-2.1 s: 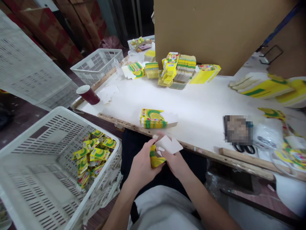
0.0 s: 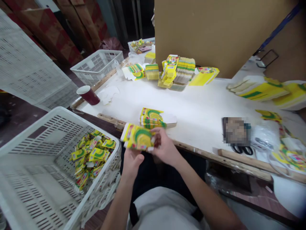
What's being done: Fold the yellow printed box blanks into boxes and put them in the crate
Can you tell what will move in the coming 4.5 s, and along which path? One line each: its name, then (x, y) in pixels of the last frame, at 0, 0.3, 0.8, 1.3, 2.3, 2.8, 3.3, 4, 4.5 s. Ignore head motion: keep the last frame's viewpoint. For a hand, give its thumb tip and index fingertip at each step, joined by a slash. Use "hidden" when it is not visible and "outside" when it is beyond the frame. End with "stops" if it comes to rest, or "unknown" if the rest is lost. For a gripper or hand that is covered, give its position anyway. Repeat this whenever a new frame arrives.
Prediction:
yellow printed box: (139, 138) (126, 149) (134, 149) (148, 149) (150, 156) (151, 151) (151, 148) (131, 144) (90, 143)
left hand: (141, 150)/(138, 136) (131, 142)/(133, 144) (143, 147)/(135, 142) (129, 152)/(129, 134) (153, 156)/(148, 142) (154, 159)/(146, 143) (154, 155)/(146, 140) (135, 149)/(126, 137) (103, 143)/(77, 136)
right hand: (148, 148)/(151, 133) (137, 171)/(138, 154) (142, 163)/(138, 157) (165, 148)/(157, 147) (154, 156)/(146, 141) (162, 155)/(152, 151) (158, 152)/(152, 145) (164, 123)/(158, 115) (164, 123)/(159, 112)

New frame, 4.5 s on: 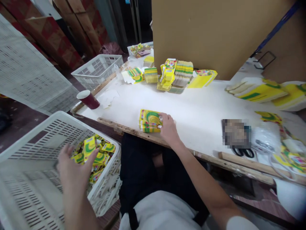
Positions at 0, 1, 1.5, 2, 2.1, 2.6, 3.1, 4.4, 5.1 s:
yellow printed box: (152, 119) (141, 151) (152, 153) (157, 165) (157, 163) (155, 153) (155, 154) (80, 155) hidden
yellow printed box: hidden hidden hidden hidden hidden hidden hidden (153, 120) (121, 153)
left hand: (102, 147)/(77, 141) (140, 148)/(140, 147) (161, 170)/(152, 140) (157, 168)/(160, 147) (157, 167)/(159, 150) (152, 161)/(150, 144) (156, 163)/(149, 148) (64, 156)/(54, 157) (113, 153)/(128, 143)
right hand: (164, 127)/(159, 115) (152, 157)/(150, 158) (164, 154)/(153, 157) (162, 162)/(151, 146) (163, 157)/(152, 143) (163, 153)/(155, 137) (164, 161)/(156, 154) (161, 124)/(159, 116) (132, 178)/(133, 156)

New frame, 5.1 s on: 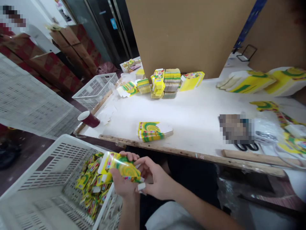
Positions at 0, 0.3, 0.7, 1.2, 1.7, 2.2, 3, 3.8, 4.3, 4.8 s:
yellow printed box: (121, 168) (137, 160) (150, 150) (154, 165) (149, 169) (142, 167) (139, 167) hidden hidden hidden
left hand: (113, 169)/(127, 156) (132, 164)/(134, 156) (129, 169)/(115, 155) (159, 174)/(149, 154) (157, 172)/(151, 153) (122, 159)/(123, 155) (118, 160)/(123, 160) (122, 154)/(117, 147) (141, 107)/(127, 97) (144, 108)/(129, 98)
right hand: (135, 192)/(134, 169) (144, 174)/(144, 163) (165, 153)/(156, 154) (158, 157)/(157, 141) (152, 176)/(144, 155) (153, 179)/(145, 165) (147, 175)/(141, 169) (161, 135)/(153, 129) (161, 134)/(155, 129) (161, 134)/(156, 127)

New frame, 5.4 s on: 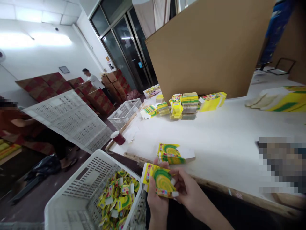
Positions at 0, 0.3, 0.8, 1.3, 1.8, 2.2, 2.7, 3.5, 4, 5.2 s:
yellow printed box: (160, 180) (154, 186) (186, 164) (192, 163) (165, 178) (176, 177) (175, 176) (186, 197) (177, 181) (163, 187)
left hand: (153, 175)/(160, 167) (146, 174)/(155, 172) (162, 137)/(149, 126) (167, 139)/(158, 130) (170, 171)/(169, 172) (167, 176)/(171, 170) (159, 183)/(148, 166) (191, 207)/(186, 182) (180, 190)/(163, 170) (145, 176)/(146, 176)
right hand: (172, 192)/(170, 176) (167, 209)/(160, 185) (191, 181)/(192, 165) (194, 179)/(196, 164) (177, 195)/(168, 178) (186, 183)/(178, 179) (193, 181)/(183, 177) (183, 182)/(175, 169) (188, 186)/(180, 172) (168, 199)/(164, 179)

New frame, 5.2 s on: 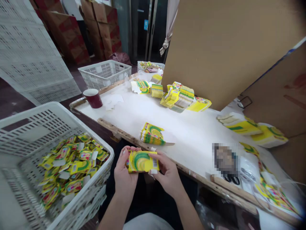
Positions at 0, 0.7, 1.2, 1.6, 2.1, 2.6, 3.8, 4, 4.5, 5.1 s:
yellow printed box: (143, 162) (59, 168) (59, 168) (59, 168) (59, 168) (59, 168) (59, 168) (59, 168) hidden hidden
yellow printed box: hidden (152, 131) (148, 135) (116, 169) (141, 153) (145, 164) (133, 161) (136, 161) (114, 164) (83, 167)
yellow printed box: hidden hidden hidden hidden hidden hidden hidden hidden (150, 131) (146, 136)
left hand: (127, 149)/(128, 149) (117, 150)/(117, 145) (131, 155)/(130, 146) (112, 159)/(117, 158) (126, 159)/(121, 148) (145, 174)/(142, 155) (108, 152)/(114, 149) (112, 153)/(117, 151) unknown
right hand: (147, 172)/(147, 155) (164, 142)/(160, 132) (152, 150)/(155, 136) (116, 201)/(122, 169) (154, 159)/(147, 153) (153, 161)/(165, 140) (137, 178)/(132, 169) (139, 173)/(137, 164) (149, 153)/(152, 135) (149, 151)/(153, 134)

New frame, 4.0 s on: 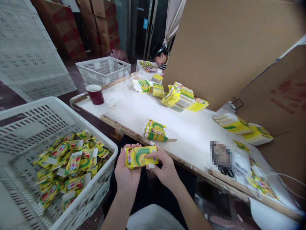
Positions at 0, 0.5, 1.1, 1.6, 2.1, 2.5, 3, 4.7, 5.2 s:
yellow printed box: (141, 157) (120, 159) (89, 163) (89, 163) (89, 163) (89, 163) (89, 163) (89, 163) hidden
yellow printed box: hidden (157, 127) (154, 132) (133, 158) (152, 150) (157, 150) (163, 165) (147, 161) (88, 153)
right hand: (148, 166)/(146, 158) (156, 148)/(159, 131) (156, 146)/(159, 131) (137, 177)/(136, 159) (154, 163)/(154, 155) (169, 156)/(163, 149) (164, 157)/(161, 143) (155, 171)/(155, 153) (165, 135)/(163, 126)

